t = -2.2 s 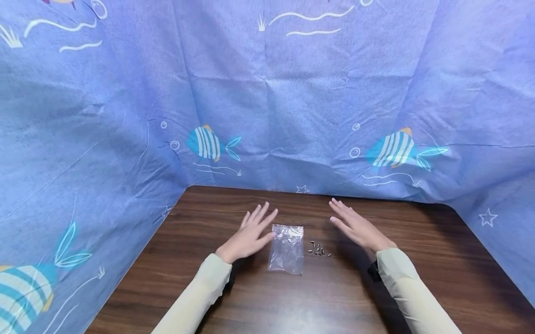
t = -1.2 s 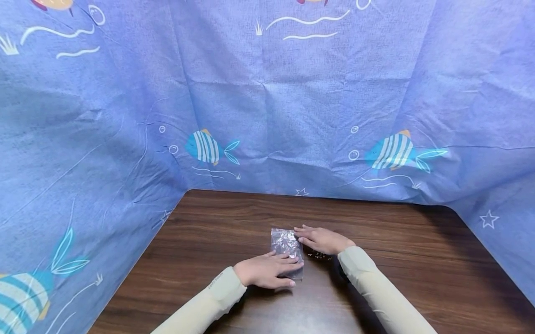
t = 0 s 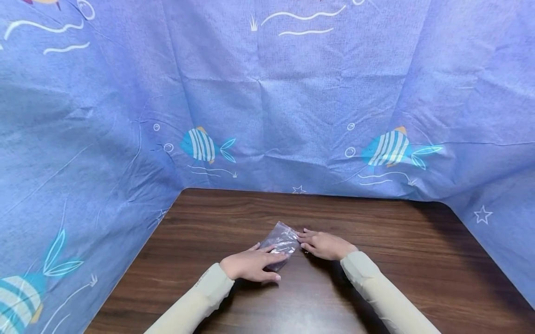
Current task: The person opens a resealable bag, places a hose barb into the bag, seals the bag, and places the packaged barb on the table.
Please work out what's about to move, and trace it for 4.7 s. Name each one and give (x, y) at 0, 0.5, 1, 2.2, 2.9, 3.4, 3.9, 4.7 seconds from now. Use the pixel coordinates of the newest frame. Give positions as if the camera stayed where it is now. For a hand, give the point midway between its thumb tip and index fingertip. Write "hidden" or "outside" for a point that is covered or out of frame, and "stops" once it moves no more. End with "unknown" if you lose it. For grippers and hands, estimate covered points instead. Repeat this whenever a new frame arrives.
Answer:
clear resealable plastic bag: (279, 246) (274, 242) (274, 240) (275, 240) (272, 239) stops
left hand: (285, 269) (275, 263) (270, 257) (282, 238) (289, 241) (289, 245) stops
right hand: (300, 243) (299, 251) (297, 261) (301, 239) (300, 242) (297, 243) (292, 239) (293, 242)

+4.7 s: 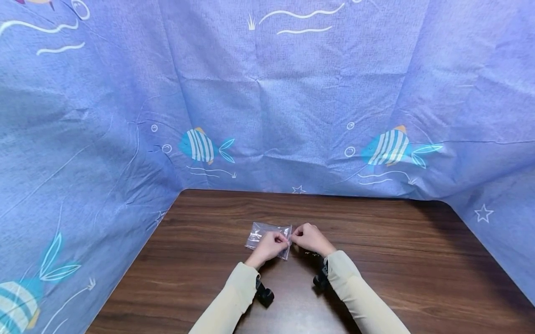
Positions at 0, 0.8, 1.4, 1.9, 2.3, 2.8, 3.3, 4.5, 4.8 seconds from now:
clear resealable plastic bag: (270, 239) (270, 239) (271, 239) (273, 239) (279, 240) stops
left hand: (288, 247) (287, 246) (286, 244) (284, 242) (279, 239) (274, 240) (272, 240) (286, 238) (286, 239)

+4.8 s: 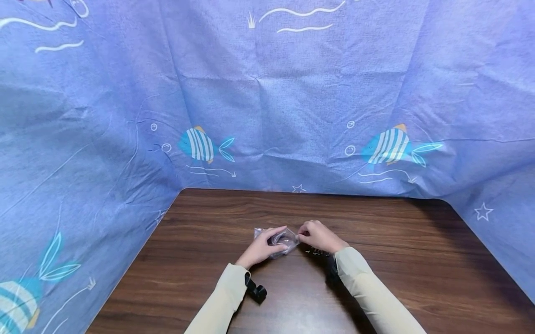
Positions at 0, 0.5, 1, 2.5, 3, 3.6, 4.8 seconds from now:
small metal hose barb: hidden (327, 255) (327, 255) (326, 254) (319, 245) (308, 237) (291, 235)
right hand: (299, 239) (308, 237) (321, 244) (329, 257) (323, 248) (310, 239) (293, 238)

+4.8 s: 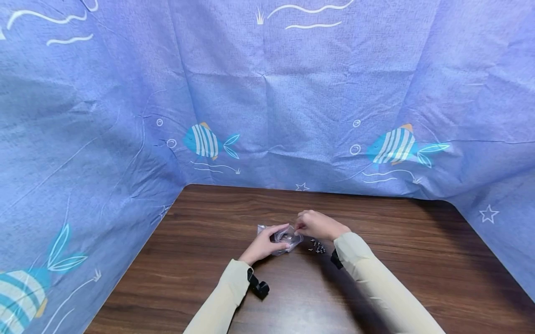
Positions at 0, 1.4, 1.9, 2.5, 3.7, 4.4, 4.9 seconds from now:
small metal hose barb: (313, 240) (313, 240) (312, 239) (312, 239) (310, 236) (303, 231) (298, 232)
right hand: (297, 236) (314, 239) (313, 242) (314, 242) (312, 239) (304, 233) (300, 233)

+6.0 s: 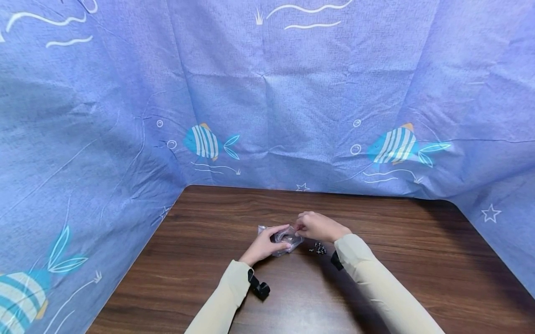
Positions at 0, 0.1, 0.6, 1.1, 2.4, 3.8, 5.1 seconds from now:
small metal hose barb: hidden hidden hidden (318, 244) (318, 244) (307, 232) (296, 232)
right hand: (296, 236) (298, 236) (308, 240) (317, 242) (324, 248) (310, 234) (297, 235)

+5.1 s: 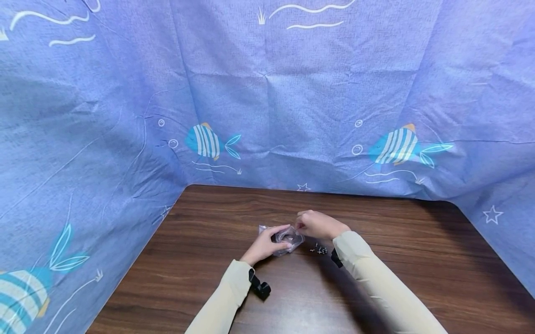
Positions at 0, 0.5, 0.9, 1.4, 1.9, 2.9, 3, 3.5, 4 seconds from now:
small metal hose barb: (316, 245) (316, 245) (316, 245) (316, 245) (315, 245) (314, 242) (313, 241) (309, 236) (303, 233)
right hand: (298, 235) (302, 237) (312, 239) (317, 244) (317, 246) (317, 244) (316, 243) (311, 237) (304, 235)

